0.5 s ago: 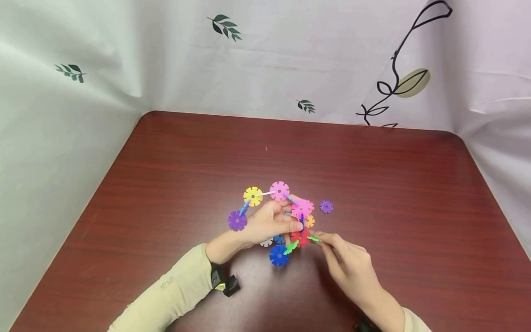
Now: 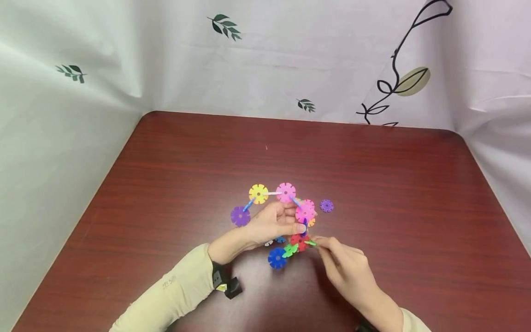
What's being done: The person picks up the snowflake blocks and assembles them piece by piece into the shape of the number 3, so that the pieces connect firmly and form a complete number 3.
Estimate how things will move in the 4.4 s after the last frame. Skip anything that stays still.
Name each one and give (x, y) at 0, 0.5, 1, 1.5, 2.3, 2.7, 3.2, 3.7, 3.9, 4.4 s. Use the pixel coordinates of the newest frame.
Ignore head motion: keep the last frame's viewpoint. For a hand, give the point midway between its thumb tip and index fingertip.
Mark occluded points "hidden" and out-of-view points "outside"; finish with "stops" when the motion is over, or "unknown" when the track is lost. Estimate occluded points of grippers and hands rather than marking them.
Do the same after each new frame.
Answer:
multicolored snowflake block chain: (285, 193) (279, 191) (277, 189) (270, 184) (261, 176) (266, 177) (276, 182) (264, 184) (259, 184) (266, 180)
green snowflake block: (290, 250) (291, 252) (283, 254) (277, 242) (273, 233) (275, 235) (281, 240) (277, 240) stops
dark blue snowflake block: (278, 258) (279, 262) (269, 265) (266, 251) (263, 243) (263, 244) (269, 249) (266, 249) stops
green snowflake block: (311, 243) (315, 241) (308, 245) (303, 234) (297, 223) (299, 227) (302, 232) stops
orange snowflake block: (312, 222) (312, 222) (312, 222) (312, 222) (311, 225) (313, 235) (315, 238) (318, 232) stops
left hand: (304, 222) (305, 227) (301, 240) (291, 228) (285, 216) (289, 220) stops
right hand: (313, 249) (315, 247) (308, 252) (316, 221) (306, 232) (310, 241) (311, 242) (315, 236) (317, 239) (315, 235)

